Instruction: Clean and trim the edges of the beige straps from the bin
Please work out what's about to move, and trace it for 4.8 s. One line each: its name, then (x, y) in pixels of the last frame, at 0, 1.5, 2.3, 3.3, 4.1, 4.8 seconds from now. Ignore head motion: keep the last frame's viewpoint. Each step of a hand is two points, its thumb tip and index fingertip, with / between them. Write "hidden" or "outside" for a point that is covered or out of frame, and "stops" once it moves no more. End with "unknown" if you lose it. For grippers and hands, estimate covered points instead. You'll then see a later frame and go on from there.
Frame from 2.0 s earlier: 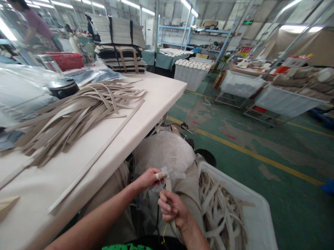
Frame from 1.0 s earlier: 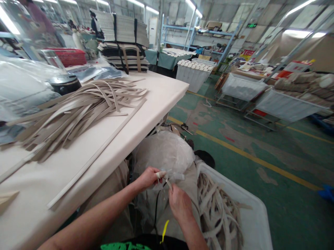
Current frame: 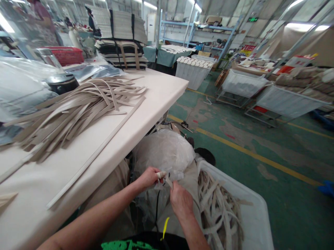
left hand: (167, 171)/(162, 182) (164, 165)/(160, 176) (164, 166)/(162, 178) (166, 169)/(163, 179) (166, 168)/(163, 173) (164, 166)/(161, 172)

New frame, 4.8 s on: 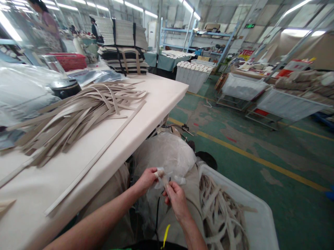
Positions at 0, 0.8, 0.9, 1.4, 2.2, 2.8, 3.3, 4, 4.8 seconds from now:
translucent white wiping strip: (170, 176) (171, 177) (171, 177) (171, 178) (172, 177) (167, 176) (164, 172) (163, 174) (160, 173)
left hand: (165, 171)/(161, 177) (165, 172)/(163, 181) (165, 172)/(162, 181) (167, 177)/(164, 184) (167, 176)/(164, 183) (167, 174)/(165, 182) (165, 173)/(165, 181) (167, 178)/(163, 182) (165, 174)/(163, 177)
right hand: (166, 183)/(166, 190) (164, 185)/(162, 190) (165, 185)/(163, 189) (164, 185)/(161, 190) (166, 184)/(164, 190) (169, 183)/(171, 180) (170, 181)/(171, 177) stops

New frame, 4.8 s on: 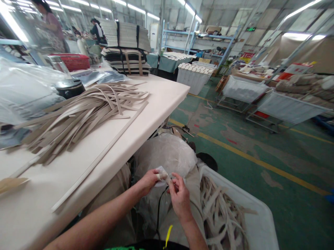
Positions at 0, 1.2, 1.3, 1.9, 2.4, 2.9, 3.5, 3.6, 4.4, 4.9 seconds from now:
beige strap: (169, 182) (164, 173) (166, 177) (166, 176) (165, 176) (168, 180) (168, 181) (169, 183) (165, 178) (162, 174)
translucent white wiping strip: (162, 173) (158, 182) (156, 180) (161, 185) (159, 182) (157, 180) (158, 182) (158, 184) stops
right hand: (171, 182)/(171, 176) (170, 181)/(169, 187) (170, 183)/(170, 189) (171, 181)/(171, 189) (170, 182)/(171, 191) (173, 186)/(173, 195) (176, 189)/(176, 199) (178, 192)/(178, 202) (170, 182)/(171, 190) (166, 178)/(167, 187)

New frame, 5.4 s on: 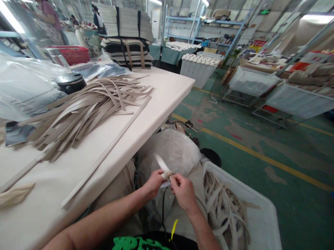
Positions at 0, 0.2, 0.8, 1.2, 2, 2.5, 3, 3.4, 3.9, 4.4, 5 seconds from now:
beige strap: (167, 172) (169, 175) (169, 176) (167, 173) (189, 208) (191, 198) (174, 197) (174, 188) (253, 204) (250, 224) hidden
translucent white wiping strip: (165, 184) (163, 180) (162, 180) (162, 180) hidden hidden hidden hidden (158, 175) (165, 183) (171, 183)
left hand: (173, 171)/(171, 177) (170, 168)/(168, 174) (169, 168)/(166, 174) (165, 163)/(169, 171) (178, 187)/(177, 197) (177, 186)/(175, 190) (175, 186)/(172, 181) (179, 191)/(171, 194) (158, 153)/(165, 160) (165, 161)/(171, 168) (168, 166)/(175, 173)
right hand: (171, 177)/(172, 185) (175, 175)/(171, 178) (176, 186)/(169, 182) (175, 178)/(169, 177) (192, 166)/(187, 169) (192, 154)/(185, 152) (166, 177)/(161, 178) (177, 168)/(172, 170) (293, 195)/(283, 193) (269, 202)/(261, 198) (197, 201)/(196, 190)

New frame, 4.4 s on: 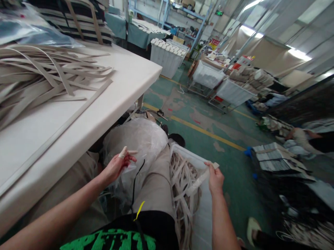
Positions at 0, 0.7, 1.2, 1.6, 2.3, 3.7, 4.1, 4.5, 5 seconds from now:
translucent white wiping strip: (129, 169) (135, 167) (132, 170) (131, 162) (130, 165) (140, 162) (150, 152) (159, 153) (161, 158)
left hand: (128, 148)/(136, 154) (131, 152)/(140, 158) (127, 159)/(138, 161) (127, 149)/(139, 155) (129, 151)/(139, 153) (137, 161)/(138, 162) (140, 161)/(139, 168) (141, 164)/(142, 167) (137, 179)/(137, 182)
right hand: (209, 164)/(206, 162) (160, 177)/(160, 169) (126, 176)/(127, 167) (132, 166)/(133, 165) (140, 161)/(131, 165) (142, 154)/(140, 156) (163, 139)/(162, 139) (181, 139)/(179, 138) (185, 140)/(183, 139)

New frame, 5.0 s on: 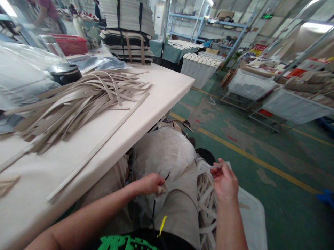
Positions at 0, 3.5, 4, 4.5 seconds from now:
translucent white wiping strip: (190, 176) (151, 170) (149, 171) (145, 169)
beige strap: (103, 142) (174, 199) (158, 192) (157, 189)
left hand: (163, 193)/(163, 196) (148, 165)/(151, 167) (149, 169)/(152, 170) (148, 172)/(149, 171)
right hand: (223, 162)/(220, 160) (179, 209)/(180, 220) (164, 198)/(164, 206) (162, 195)/(161, 185)

